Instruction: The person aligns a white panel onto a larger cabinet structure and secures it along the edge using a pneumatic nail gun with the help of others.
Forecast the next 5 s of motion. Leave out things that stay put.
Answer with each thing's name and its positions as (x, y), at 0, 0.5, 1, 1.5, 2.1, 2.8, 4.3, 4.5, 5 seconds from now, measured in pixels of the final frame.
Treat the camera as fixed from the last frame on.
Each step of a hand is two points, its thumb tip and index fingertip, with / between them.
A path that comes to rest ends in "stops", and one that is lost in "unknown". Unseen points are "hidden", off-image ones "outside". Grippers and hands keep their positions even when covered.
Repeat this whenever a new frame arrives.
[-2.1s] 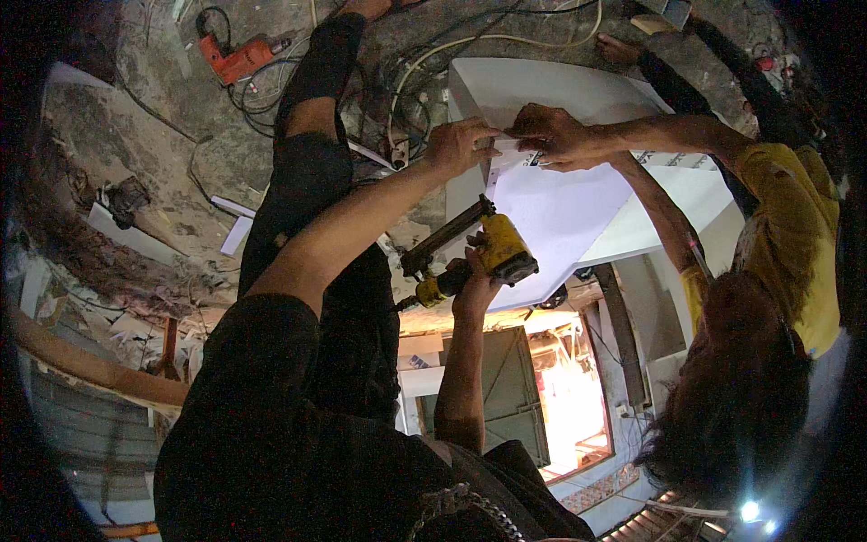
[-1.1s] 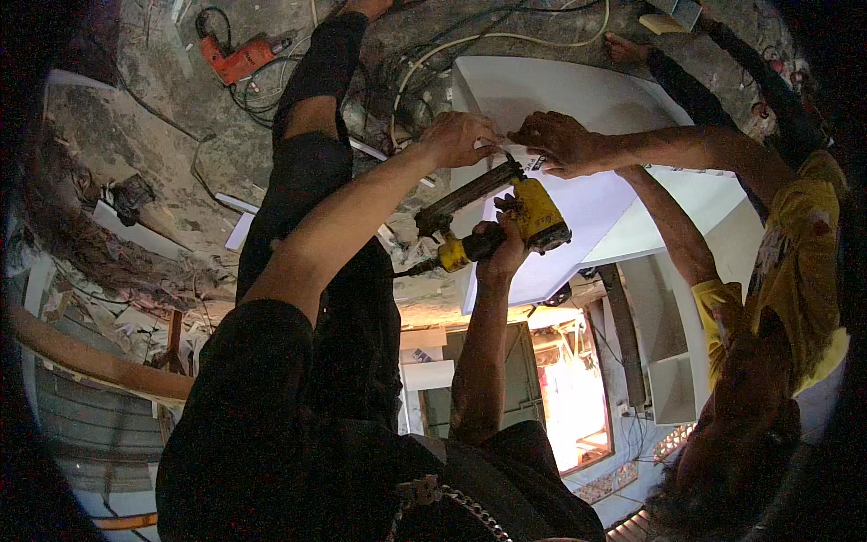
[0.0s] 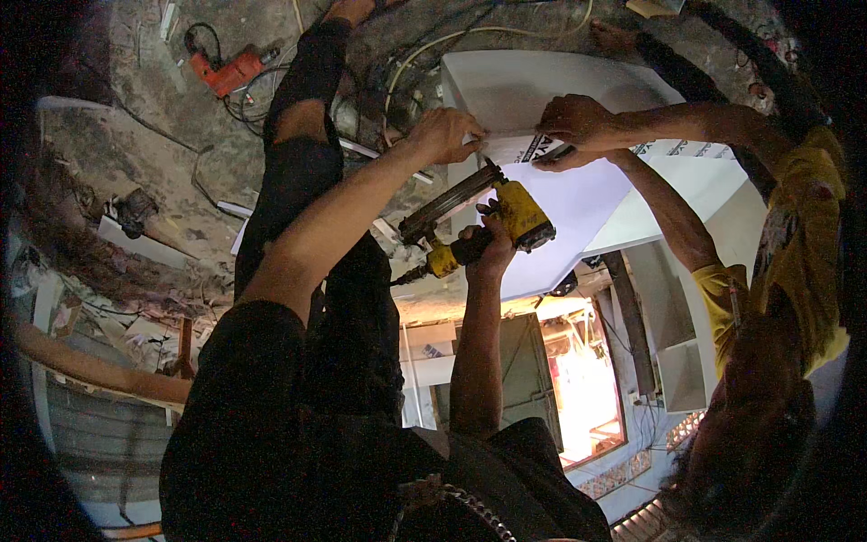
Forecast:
yellow pneumatic nail gun: (494, 218) (493, 220) (490, 216) (487, 214) (488, 216) (488, 218) (462, 291) (462, 268) (471, 284)
left hand: (477, 146)/(479, 137) (479, 147)/(478, 136) (482, 147)/(487, 131) (480, 147)/(487, 129) (479, 146)/(489, 127) (478, 150)/(490, 125) (425, 98)/(424, 35) (367, 2)/outside (424, 149)/(422, 144)
right hand: (488, 216)/(494, 204) (485, 219)/(491, 204) (482, 218)/(484, 210) (477, 218)/(483, 212) (475, 219)/(486, 210) (477, 221)/(484, 214) (465, 289)/(465, 288) (454, 271)/(451, 269) (458, 283)/(465, 278)

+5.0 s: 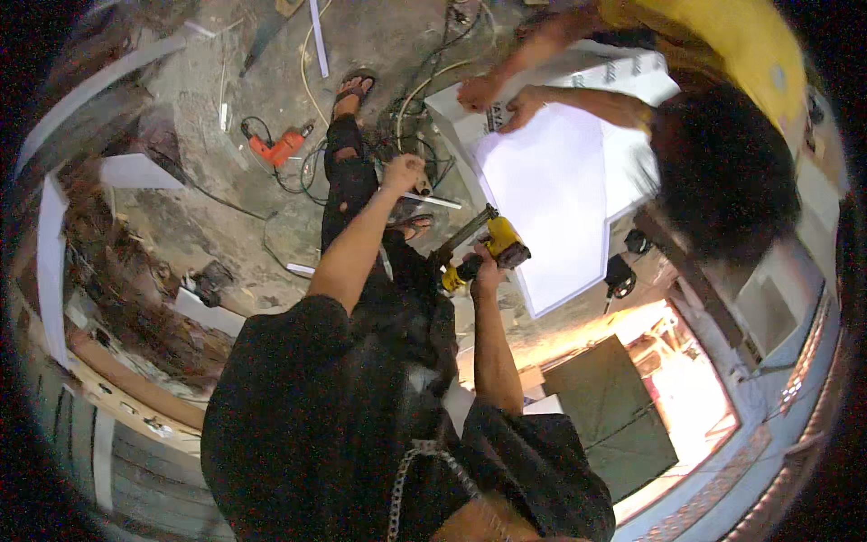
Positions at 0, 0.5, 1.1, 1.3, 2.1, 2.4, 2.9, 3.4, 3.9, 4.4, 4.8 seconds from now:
yellow pneumatic nail gun: (488, 245) (483, 173) (481, 155) (487, 152) (509, 136) (512, 136) (517, 136) (519, 136) (520, 137) (521, 144) (537, 131)
left hand: (421, 162)/(420, 160) (449, 128)/(454, 116) (453, 127)/(453, 118) (453, 128)/(453, 120) (469, 119)/(479, 106) (476, 116)/(487, 101) (481, 116)/(490, 101) (483, 116)/(492, 103) (481, 117)/(490, 104) (479, 121)/(493, 103) (482, 115)/(495, 99)
right hand: (476, 246)/(482, 243) (472, 182)/(481, 169) (467, 161)/(476, 152) (472, 157)/(481, 149) (496, 136)/(505, 131) (500, 134)/(510, 130) (507, 134)/(514, 129) (507, 136)/(514, 130) (511, 136)/(515, 130) (514, 146)/(517, 138) (530, 126)/(534, 121)

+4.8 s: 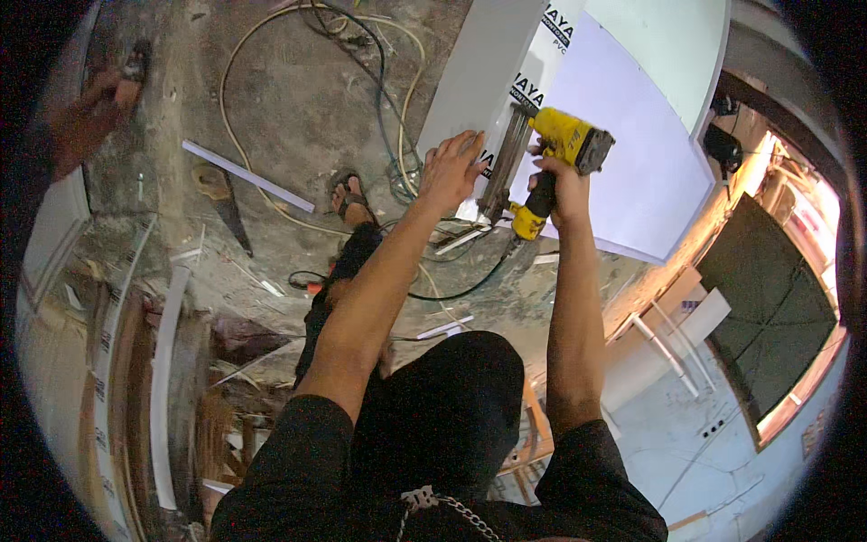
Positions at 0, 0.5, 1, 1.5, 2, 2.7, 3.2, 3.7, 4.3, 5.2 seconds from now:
yellow pneumatic nail gun: (553, 157) (553, 133) (566, 139) (576, 111) (579, 108) (579, 99) (579, 101) (587, 98) (595, 69) (595, 69)
left hand: (481, 165)/(482, 133) (447, 82)/(450, 61) (534, 43)/(529, 26) (540, 50)/(536, 30) (537, 46)/(537, 28) (540, 40)/(537, 32) (541, 42)/(537, 34) (541, 37)/(537, 28) (507, 59)/(513, 45) (507, 79)/(517, 61)
right hand: (540, 162)/(542, 143) (539, 138)/(544, 131) (548, 150)/(556, 143) (562, 122)/(568, 106) (563, 122)/(566, 106) (566, 108)/(568, 95) (566, 113)/(565, 96) (575, 109)/(577, 92) (583, 76)/(586, 64) (584, 79)/(584, 63)

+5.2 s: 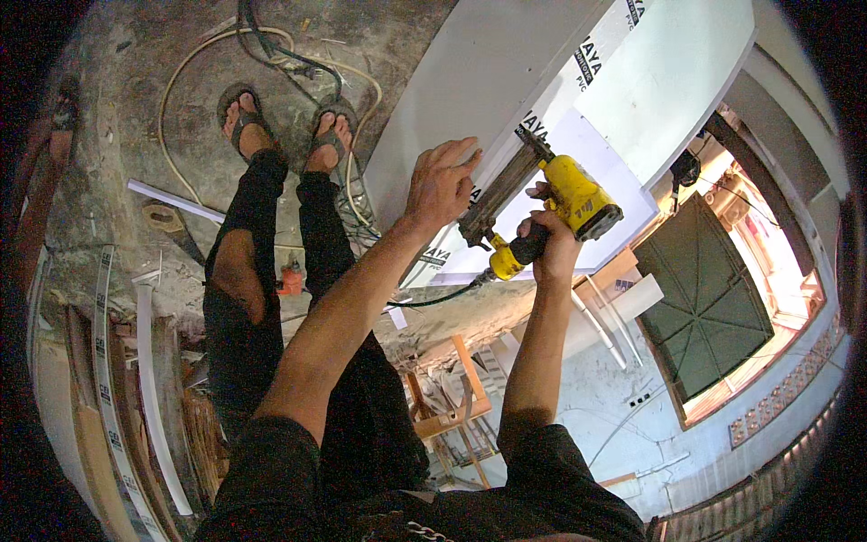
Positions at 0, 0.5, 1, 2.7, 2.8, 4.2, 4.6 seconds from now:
yellow pneumatic nail gun: (554, 202) (546, 226) (533, 225) (530, 227) (530, 227) (587, 170) (590, 174)
left hand: (466, 179)/(481, 157) (491, 133)/(480, 97) (539, 125)/(531, 76) (537, 124)/(535, 79) (537, 124)/(535, 80) (547, 97)/(550, 71) (544, 95)/(553, 67)
right hand: (539, 216)/(548, 186) (528, 241)/(533, 214) (512, 239)/(523, 223) (513, 241)/(533, 206) (512, 241)/(530, 206) (568, 186)/(580, 159) (570, 192)/(580, 165)

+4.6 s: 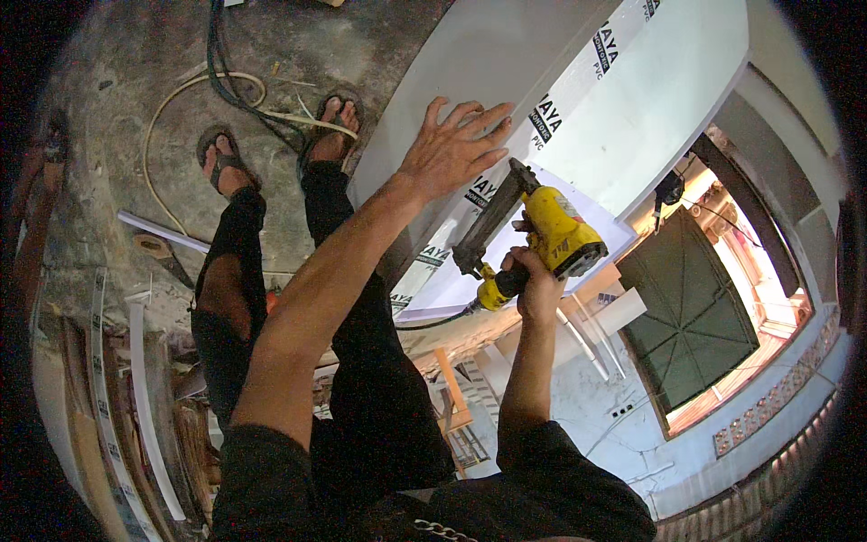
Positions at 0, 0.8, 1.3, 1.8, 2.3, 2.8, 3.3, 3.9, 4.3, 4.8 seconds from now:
yellow pneumatic nail gun: (538, 236) (529, 234) (530, 238) (529, 239) (528, 242) (528, 243) (557, 236) (591, 173) (596, 166) (594, 173)
left hand: (495, 156)/(507, 125) (510, 132)/(519, 109) (516, 141)/(519, 111) (517, 141)/(519, 112) (512, 134)/(517, 110) (514, 139)/(517, 112) (526, 121)/(525, 99) (539, 76)/(549, 61) (542, 80)/(555, 62) (561, 84)/(564, 55)
right hand: (516, 255)/(529, 226) (509, 258)/(518, 227) (507, 257)/(522, 236) (508, 262)/(525, 226) (508, 263)/(516, 229) (507, 261)/(513, 227) (539, 254)/(556, 218) (573, 192)/(578, 158) (582, 184)/(587, 154) (578, 192)/(584, 157)

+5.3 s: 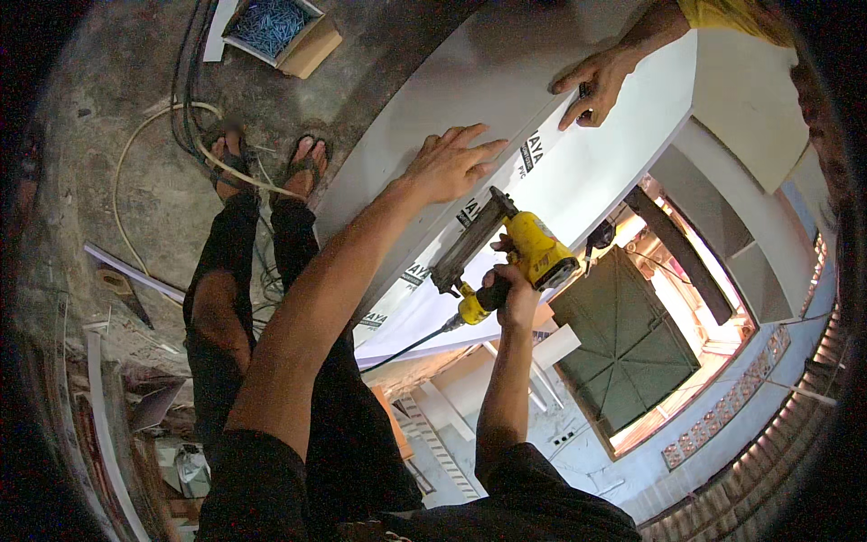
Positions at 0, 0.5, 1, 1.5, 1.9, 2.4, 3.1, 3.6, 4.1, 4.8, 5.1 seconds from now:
left hand: (487, 169)/(502, 146) (499, 166)/(502, 135) (493, 167)/(503, 139) (502, 159)/(508, 132) (517, 157)/(508, 125) (512, 164)/(500, 128) (486, 172)/(490, 153) (495, 175)/(493, 145) (494, 175)/(493, 141) (494, 169)/(493, 138) (468, 146)/(466, 127)

